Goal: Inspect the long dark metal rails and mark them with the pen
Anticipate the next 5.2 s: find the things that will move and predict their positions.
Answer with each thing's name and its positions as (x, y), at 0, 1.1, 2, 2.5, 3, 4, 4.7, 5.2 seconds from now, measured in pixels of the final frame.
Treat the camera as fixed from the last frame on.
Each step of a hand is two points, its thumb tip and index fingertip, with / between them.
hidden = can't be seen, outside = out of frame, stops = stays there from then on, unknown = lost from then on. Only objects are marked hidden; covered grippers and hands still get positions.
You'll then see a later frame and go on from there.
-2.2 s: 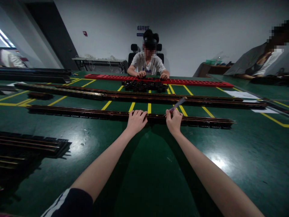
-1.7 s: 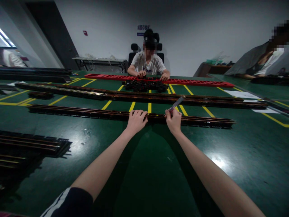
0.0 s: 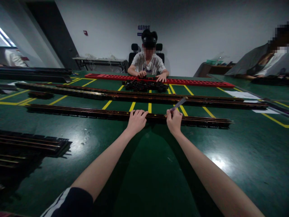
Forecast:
long dark metal rail: (129, 115) (122, 115) stops
left hand: (145, 117)/(148, 113) (139, 117)/(145, 113) (148, 118)/(147, 112) stops

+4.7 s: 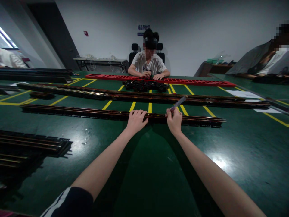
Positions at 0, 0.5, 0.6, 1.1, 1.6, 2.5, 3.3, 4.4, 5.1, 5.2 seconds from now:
long dark metal rail: (122, 115) (122, 115) (122, 115) (121, 115) (119, 115) (117, 115) (112, 114) stops
left hand: (148, 118)/(148, 113) (147, 117)/(148, 114) (147, 117)/(148, 114) (146, 117)/(148, 112) (144, 117)/(148, 112) (143, 117)/(147, 112) (140, 116)/(145, 112) (147, 117)/(147, 113) stops

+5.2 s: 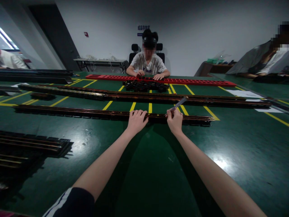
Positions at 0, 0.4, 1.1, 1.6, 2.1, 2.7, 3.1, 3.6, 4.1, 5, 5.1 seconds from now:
long dark metal rail: (112, 115) (112, 115) (112, 115) (109, 115) (104, 114) stops

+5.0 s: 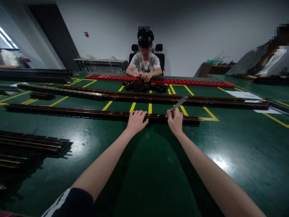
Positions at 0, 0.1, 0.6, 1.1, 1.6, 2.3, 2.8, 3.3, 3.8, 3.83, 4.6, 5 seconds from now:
long dark metal rail: (102, 114) (102, 114) (102, 114) (102, 114) (102, 114) (102, 114) (101, 114) (100, 114) (99, 113) (99, 113) (99, 113) (95, 113)
left hand: (148, 118)/(147, 113) (148, 118)/(147, 113) (148, 118)/(148, 113) (148, 118)/(148, 113) (148, 118)/(148, 113) (148, 118)/(148, 114) (147, 118)/(148, 113) (145, 117)/(148, 113) (144, 117)/(147, 113) (144, 117)/(147, 113) (144, 117)/(148, 113) (142, 116)/(147, 113)

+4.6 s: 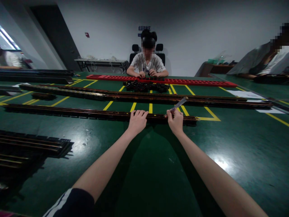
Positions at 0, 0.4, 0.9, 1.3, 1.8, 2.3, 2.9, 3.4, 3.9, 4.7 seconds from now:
long dark metal rail: (99, 113) (96, 113) (94, 113) (93, 113) (94, 113) (94, 113) (92, 113) (91, 113) (88, 113) (85, 112)

